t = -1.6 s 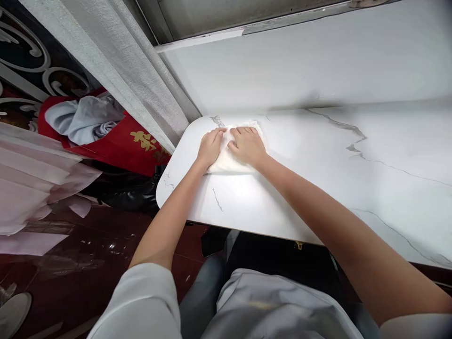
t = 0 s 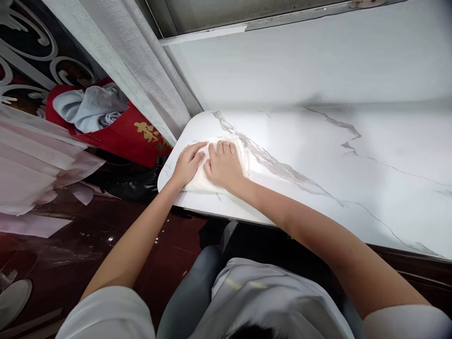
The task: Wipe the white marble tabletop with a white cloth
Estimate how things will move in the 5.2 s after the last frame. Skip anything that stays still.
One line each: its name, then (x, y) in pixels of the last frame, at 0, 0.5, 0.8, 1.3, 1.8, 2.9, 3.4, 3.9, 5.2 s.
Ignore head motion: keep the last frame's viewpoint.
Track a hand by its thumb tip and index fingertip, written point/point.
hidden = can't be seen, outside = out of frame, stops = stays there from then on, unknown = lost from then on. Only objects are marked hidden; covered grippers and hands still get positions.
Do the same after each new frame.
white cloth: (210, 166) (204, 171) (213, 148) (224, 120) (226, 122) (273, 189) (276, 134) (280, 120) (332, 209)
left hand: (202, 153)/(208, 144) (194, 157)/(200, 151) (202, 135)/(208, 131) (213, 109)/(220, 107) (216, 111)/(223, 107) (264, 175)/(270, 164) (271, 123)/(275, 119) (276, 105)/(280, 103) (341, 192)/(335, 173)
right hand: (207, 160)/(211, 145) (198, 165)/(202, 151) (209, 139)/(210, 132) (221, 112)/(222, 108) (224, 113)/(224, 110) (272, 180)/(265, 166) (277, 126)/(271, 119) (282, 107)/(279, 104) (339, 199)/(332, 175)

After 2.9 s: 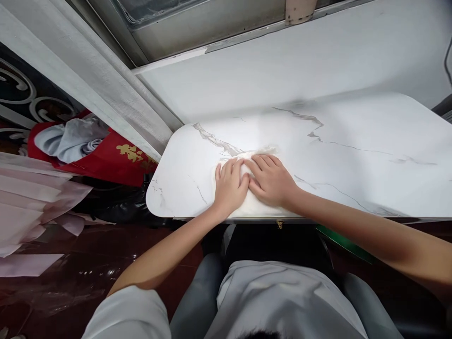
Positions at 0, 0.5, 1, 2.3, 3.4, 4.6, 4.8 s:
white cloth: (254, 185) (252, 135) (254, 122) (307, 193) (316, 117) (342, 166) (353, 181)
left hand: (244, 174)/(248, 162) (245, 126)/(248, 122) (248, 110)/(251, 107) (308, 176)/(303, 160) (315, 97)/(318, 101) (348, 151)/(338, 142) (366, 167)/(350, 154)
right hand: (250, 177)/(244, 165) (250, 128)/(245, 123) (253, 111)/(250, 108) (309, 182)/(302, 162) (317, 101)/(313, 106) (350, 154)/(339, 141) (363, 170)/(350, 154)

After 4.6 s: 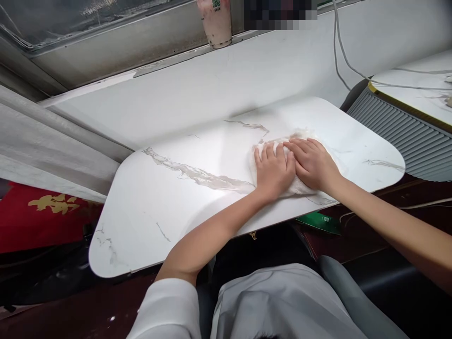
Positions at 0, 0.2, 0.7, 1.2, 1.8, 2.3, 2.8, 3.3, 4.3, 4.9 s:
white cloth: (290, 167) (300, 180) (293, 149) (280, 118) (281, 120) (303, 157) (326, 176) (317, 129) (325, 124) (339, 172)
left hand: (290, 154)/(282, 146) (304, 167)/(293, 155) (298, 136)/(293, 133) (282, 102)/(280, 106) (281, 109)/(278, 109) (310, 145)/(300, 139) (326, 161)/(312, 149) (317, 115)/(313, 115) (330, 110)/(320, 111) (341, 159)/(328, 148)
right hand: (292, 156)/(282, 145) (304, 169)/(292, 155) (297, 139)/(288, 132) (284, 107)/(278, 109) (283, 111)/(276, 110) (309, 150)/(301, 138) (324, 163)/(312, 150) (317, 118)/(311, 113) (329, 118)/(321, 107) (335, 168)/(328, 147)

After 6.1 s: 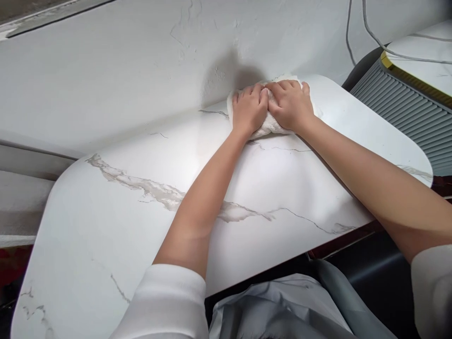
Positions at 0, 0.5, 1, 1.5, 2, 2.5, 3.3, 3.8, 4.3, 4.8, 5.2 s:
white cloth: (269, 109) (264, 106) (272, 148) (277, 222) (242, 177) (213, 128) (218, 149) (231, 229) (210, 184) (188, 139) (186, 135)
left hand: (262, 90)/(267, 92) (256, 87)/(264, 87) (261, 134)/(261, 126) (272, 217)/(264, 187) (234, 164)/(233, 151) (197, 109)/(208, 115) (200, 139)/(208, 134) (218, 223)/(216, 196) (191, 171)/(199, 162) (166, 119)/(180, 124) (164, 120)/(179, 123)
right hand: (268, 97)/(264, 90) (262, 93)/(258, 86) (266, 143)/(261, 123) (268, 221)/(261, 184) (236, 171)/(229, 150) (207, 120)/(206, 112) (210, 146)/(208, 128) (222, 228)/(216, 193) (198, 178)/(195, 160) (178, 129)/(181, 126) (179, 130)/(178, 124)

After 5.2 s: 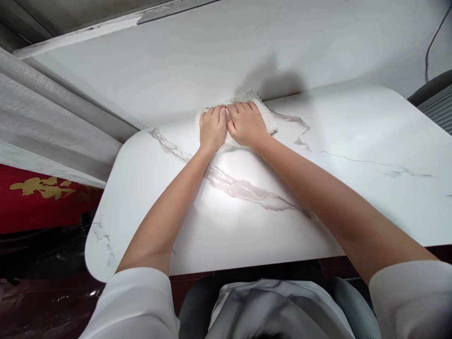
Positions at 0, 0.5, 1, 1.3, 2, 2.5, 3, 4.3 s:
white cloth: (234, 124) (231, 176) (214, 225) (202, 209) (187, 144) (185, 133) (179, 159) (130, 196)
left hand: (222, 106)/(231, 112) (221, 164)/(226, 155) (199, 221)/(204, 201) (186, 202)/(193, 185) (173, 130)/(183, 128) (167, 115)/(177, 117) (158, 145)/(170, 140) (114, 184)/(123, 170)
right hand: (231, 118)/(230, 112) (226, 171)/(223, 152) (206, 228)/(203, 198) (200, 197)/(192, 181) (187, 133)/(189, 128) (185, 119)/(187, 115) (177, 151)/(179, 140) (124, 187)/(125, 172)

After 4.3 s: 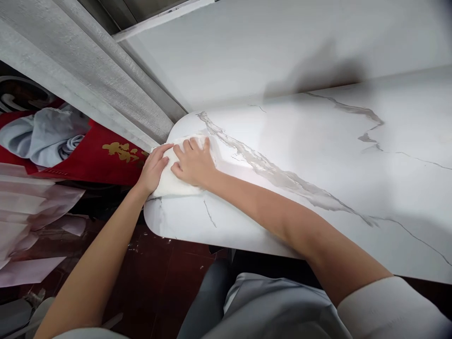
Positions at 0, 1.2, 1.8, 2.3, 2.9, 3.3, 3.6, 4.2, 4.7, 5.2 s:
white cloth: (178, 169) (206, 128) (219, 187) (234, 204) (248, 127) (252, 116) (253, 118) (272, 166) (291, 207) (284, 143)
left hand: (167, 157)/(174, 146) (196, 118)/(201, 109) (209, 177)/(212, 161) (223, 193)/(226, 175) (242, 115)/(246, 106) (246, 103)/(249, 96) (247, 107)/(251, 98) (263, 154)/(265, 141) (290, 198)/(288, 173) (280, 131)/(285, 119)
right hand: (176, 161)/(176, 148) (208, 118)/(209, 113) (223, 180)/(223, 165) (238, 203)/(234, 178) (251, 114)/(250, 109) (255, 102)/(254, 100) (256, 106)/(254, 101) (279, 158)/(272, 143) (298, 199)/(290, 173) (290, 132)/(286, 120)

